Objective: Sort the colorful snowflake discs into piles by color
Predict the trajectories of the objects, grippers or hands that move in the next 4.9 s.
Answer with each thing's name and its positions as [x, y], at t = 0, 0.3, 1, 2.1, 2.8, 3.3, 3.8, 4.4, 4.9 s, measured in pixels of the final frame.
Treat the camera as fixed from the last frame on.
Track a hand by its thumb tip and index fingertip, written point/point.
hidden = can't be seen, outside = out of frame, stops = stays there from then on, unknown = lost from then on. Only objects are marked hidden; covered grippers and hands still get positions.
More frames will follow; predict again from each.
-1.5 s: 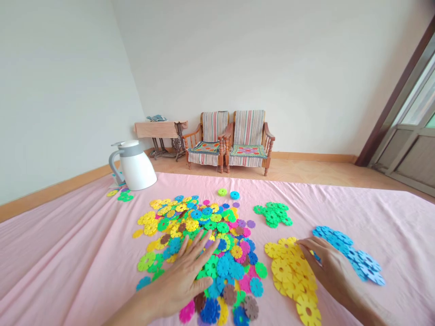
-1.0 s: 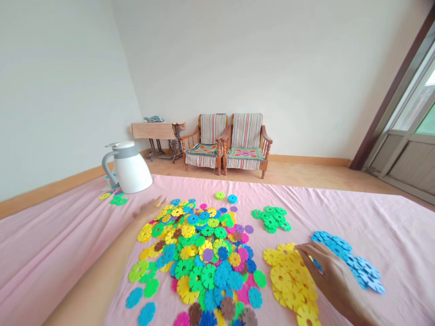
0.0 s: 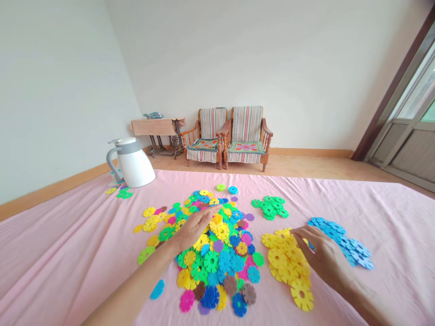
yellow snowflake disc: hidden [223, 233] [227, 236] [294, 253] hidden hidden hidden hidden hidden
blue snowflake disc: hidden hidden hidden [242, 214] [242, 214] [259, 212] [334, 237] hidden hidden
yellow snowflake disc: hidden hidden hidden [221, 245] [221, 245] [221, 245] [221, 245] [220, 245] [253, 231]
left hand: [214, 214]/[223, 207] [217, 227]/[219, 215] [202, 217]/[206, 213] [205, 221]/[210, 221] stops
right hand: [295, 238]/[290, 236] [282, 239]/[275, 240] [230, 245]/[223, 231] [297, 252]/[291, 252] [250, 219]/[242, 213] [265, 211]/[260, 210] unknown

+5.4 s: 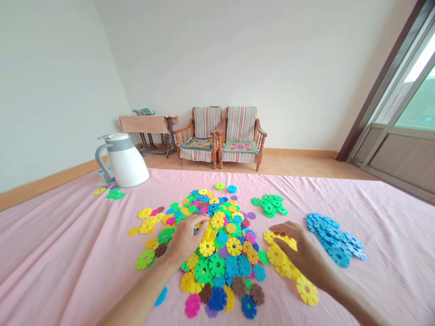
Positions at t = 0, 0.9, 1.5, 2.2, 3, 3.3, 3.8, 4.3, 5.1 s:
yellow snowflake disc: [234, 246] [241, 235] [281, 237] hidden hidden hidden hidden hidden hidden
green snowflake disc: hidden hidden hidden [239, 230] [263, 208] hidden hidden hidden hidden
blue snowflake disc: hidden hidden hidden hidden [236, 229] [238, 228] [280, 218] [322, 223] hidden
right hand: [276, 239]/[270, 235] [249, 235]/[245, 241] [286, 241]/[280, 241] [239, 238]/[236, 228] [260, 214]/[257, 211] [235, 231]/[237, 226] [279, 215]/[277, 215] [317, 217]/[314, 212] [239, 248]/[238, 238]

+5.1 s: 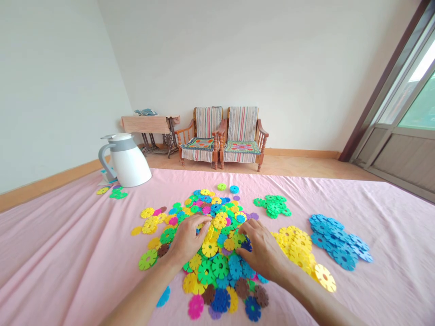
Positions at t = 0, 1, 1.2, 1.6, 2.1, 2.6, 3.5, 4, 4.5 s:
lime green snowflake disc: [238, 239] [238, 239] [238, 243] [239, 227] [220, 184] stops
yellow snowflake disc: hidden hidden hidden hidden hidden hidden [219, 222] [283, 242] hidden
left hand: [209, 223]/[214, 220] [238, 254]/[247, 238] [241, 256]/[248, 237] [239, 232]/[244, 221] [222, 187]/[221, 183] [225, 187]/[222, 185] [219, 228]/[221, 222] [287, 268]/[283, 243] [208, 241]/[211, 227]
right hand: [242, 248]/[241, 238] [288, 242]/[283, 238] [292, 243]/[288, 240] [296, 243]/[289, 241] [298, 241]/[292, 239] [298, 243]/[291, 241] [302, 239]/[295, 239] stops

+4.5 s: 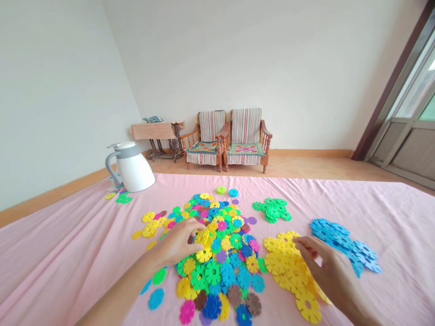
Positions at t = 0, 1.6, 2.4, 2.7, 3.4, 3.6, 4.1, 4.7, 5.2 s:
yellow snowflake disc: hidden hidden [202, 224] [201, 225] [276, 241] [275, 244] hidden hidden hidden
green snowflake disc: hidden hidden [262, 266] [262, 266] [262, 266] [261, 263] [258, 258] hidden hidden
left hand: [202, 245]/[207, 231] [205, 200]/[211, 196] [196, 219]/[205, 218] [200, 225]/[205, 221] [269, 241]/[275, 240] [277, 277]/[267, 241] [255, 264]/[257, 256] [261, 264]/[259, 254] [239, 261]/[245, 255]

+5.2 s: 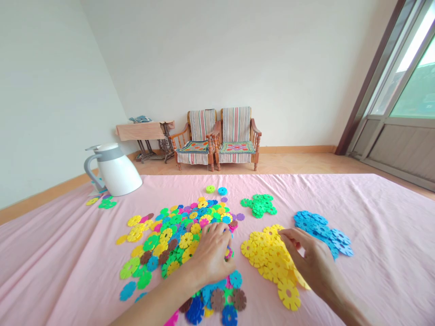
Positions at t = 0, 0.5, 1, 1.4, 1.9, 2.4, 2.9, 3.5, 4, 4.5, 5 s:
pile of mixed-color snowflake discs: [197, 252] [197, 259] [197, 259] [197, 259] [197, 259] [193, 260] [193, 254] stops
green snowflake disc: hidden [197, 233] [170, 222] stops
yellow snowflake disc: hidden hidden [225, 215] [226, 218] [265, 236] hidden hidden hidden hidden hidden hidden
green snowflake disc: hidden hidden hidden hidden hidden hidden hidden [186, 248] [263, 201] [254, 204] hidden
left hand: [225, 259]/[231, 252] [200, 237]/[204, 234] [174, 219]/[178, 219] stops
right hand: [285, 237]/[280, 241] [279, 238]/[274, 242] [233, 220]/[225, 217] [227, 222]/[230, 226] [267, 236]/[264, 240] outside/[171, 303] [194, 255]/[181, 241] [195, 256]/[193, 261] [262, 198]/[266, 196] [202, 252]/[194, 251] [189, 248]/[187, 250]

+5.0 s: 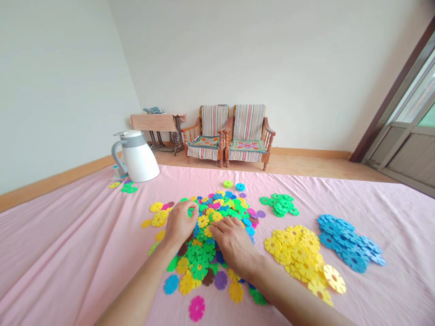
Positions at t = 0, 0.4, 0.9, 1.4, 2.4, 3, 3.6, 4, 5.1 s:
yellow snowflake disc: [212, 228] [254, 223] [283, 237] hidden hidden hidden hidden hidden hidden
yellow snowflake disc: hidden [214, 234] [214, 234] [213, 235] [281, 237] hidden hidden hidden hidden
yellow snowflake disc: hidden hidden hidden hidden hidden [200, 264] [232, 244] [231, 244] hidden
right hand: [215, 237]/[212, 239] [257, 219]/[252, 226] [286, 223]/[279, 224] [215, 241]/[212, 239] [285, 237]/[277, 231] [200, 281]/[198, 282] [245, 244]/[238, 235] [250, 248]/[245, 236] [219, 242]/[213, 237]

